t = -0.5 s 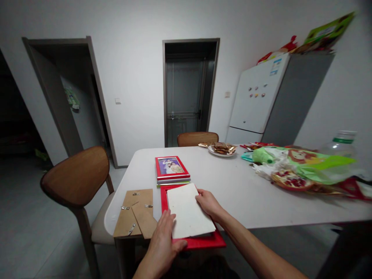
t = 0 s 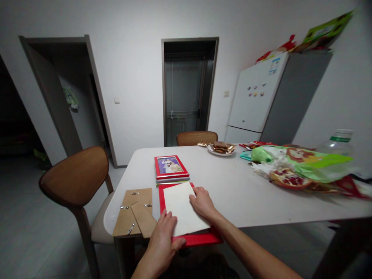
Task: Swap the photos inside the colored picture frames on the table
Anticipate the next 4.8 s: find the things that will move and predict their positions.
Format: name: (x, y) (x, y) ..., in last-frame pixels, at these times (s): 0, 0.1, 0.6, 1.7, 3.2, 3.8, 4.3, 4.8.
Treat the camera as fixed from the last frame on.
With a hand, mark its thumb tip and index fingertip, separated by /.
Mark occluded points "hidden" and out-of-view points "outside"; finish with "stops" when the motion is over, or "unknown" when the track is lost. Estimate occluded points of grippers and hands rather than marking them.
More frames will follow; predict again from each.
brown backing board with stand: (134, 212) (134, 212) (134, 212) (133, 209) (185, 211) stops
left hand: (182, 240)/(177, 218) (183, 240)/(179, 219) (184, 238)/(182, 223) (128, 234)/(127, 217) (187, 248)/(181, 229) stops
right hand: (193, 195)/(190, 191) (192, 197)/(191, 191) (193, 202)/(192, 195) (136, 231)/(137, 215) (187, 204)/(185, 203) (193, 204)/(189, 205) (195, 205)/(190, 206) (195, 203)/(193, 205)

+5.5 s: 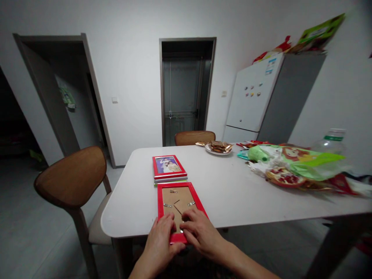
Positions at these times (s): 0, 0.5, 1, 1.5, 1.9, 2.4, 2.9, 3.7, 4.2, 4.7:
left hand: (182, 246)/(178, 227) (183, 245)/(178, 225) (181, 247)/(177, 225) (182, 248)/(178, 223) (181, 246)/(178, 221) (180, 249)/(177, 225) (180, 246)/(176, 219) (180, 248)/(175, 221) stops
right hand: (186, 227)/(183, 230) (184, 234)/(184, 237) (183, 229)/(181, 231) (187, 229)/(183, 233) (176, 204)/(171, 201) (165, 206)/(165, 209) (166, 204)/(165, 204) (168, 194)/(169, 197) (174, 191)/(173, 194) (173, 189)/(175, 189)

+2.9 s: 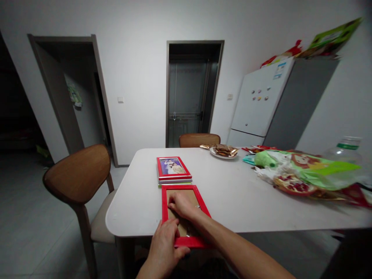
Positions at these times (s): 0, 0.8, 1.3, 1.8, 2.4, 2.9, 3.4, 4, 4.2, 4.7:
left hand: (184, 249)/(181, 221) (185, 251)/(180, 223) (184, 252)/(181, 224) (186, 252)/(181, 225) (185, 252)/(181, 225) (184, 252)/(181, 225) (185, 253)/(181, 227) (186, 252)/(183, 230) (186, 252)/(183, 235) (183, 245)/(182, 240)
right hand: (170, 205)/(169, 206) (172, 195)/(173, 199) (178, 193)/(177, 195) (177, 190)/(179, 190) (177, 191)/(179, 191) (178, 189)/(179, 190) (178, 190)/(178, 189) (193, 196)/(190, 193) (200, 211)/(200, 206) (203, 209)/(197, 202)

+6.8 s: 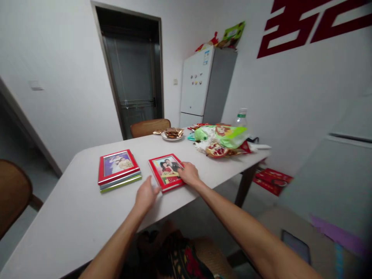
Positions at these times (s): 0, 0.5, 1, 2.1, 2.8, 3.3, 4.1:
red picture frame: (118, 165) (117, 164) (115, 177) (128, 225) (124, 227) stops
purple wedding photo with cream backing sheet: (118, 164) (117, 163) (118, 176) hidden hidden hidden hidden
left hand: (158, 186)/(152, 177) (121, 181)/(122, 183) (111, 195)/(113, 192) (128, 271)/(125, 243) (125, 272)/(121, 257) (123, 272)/(122, 251) (124, 273)/(121, 246)
right hand: (178, 168)/(179, 164) (122, 172)/(122, 172) (115, 180)/(120, 169) (152, 210)/(148, 199) (144, 207)/(139, 203) (130, 245)/(124, 249) (119, 206)/(123, 202)

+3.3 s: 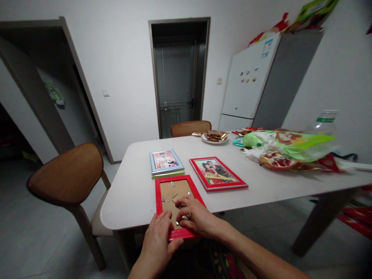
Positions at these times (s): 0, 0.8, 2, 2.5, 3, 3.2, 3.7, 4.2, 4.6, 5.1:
purple wedding photo with cream backing sheet: hidden hidden hidden (181, 205) (181, 205) (182, 204) (177, 196) (153, 206) (156, 206) (156, 206)
brown backing board with stand: (179, 202) (179, 202) (177, 202) (142, 200) (137, 208) (138, 208) (119, 209) stops
left hand: (178, 241)/(175, 225) (179, 242)/(175, 221) (176, 234)/(172, 215) (134, 205)/(130, 195) (123, 211)/(121, 201) (134, 212)/(132, 200) (187, 222)/(189, 201) (140, 221)/(136, 209) (143, 226)/(142, 216) (154, 233)/(157, 216)
right hand: (183, 222)/(178, 223) (170, 190)/(172, 188) (187, 207)/(179, 195) (179, 197)/(176, 187) (198, 199)/(194, 188) (199, 196)/(195, 182) (189, 190)/(191, 172) (199, 195)/(196, 183) (199, 196)/(195, 187) (198, 196)/(195, 187)

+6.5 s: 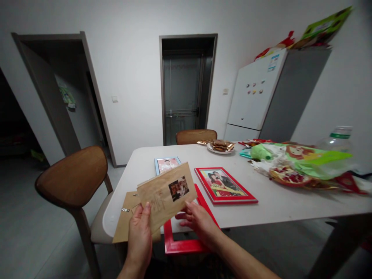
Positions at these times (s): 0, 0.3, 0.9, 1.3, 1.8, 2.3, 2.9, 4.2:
purple wedding photo with cream backing sheet: (167, 196) (178, 200) (188, 208) (187, 208) (188, 210) (189, 210) (187, 212) (186, 207)
brown backing board with stand: (127, 216) (127, 216) (127, 216) (127, 216) (127, 216) (127, 216) (127, 216) (145, 210)
left hand: (150, 201)/(152, 195) (164, 207)/(160, 198) (179, 241)/(171, 219) (178, 242)/(168, 215) (178, 244)/(172, 217) (179, 243)/(171, 216) (182, 242)/(178, 226) (149, 235)/(147, 213)
right hand: (184, 201)/(178, 202) (194, 189)/(191, 184) (194, 196)/(188, 190) (196, 195)/(189, 188) (197, 196)/(192, 192) (197, 197)/(192, 193) (192, 197)/(196, 198) (164, 226)/(156, 209)

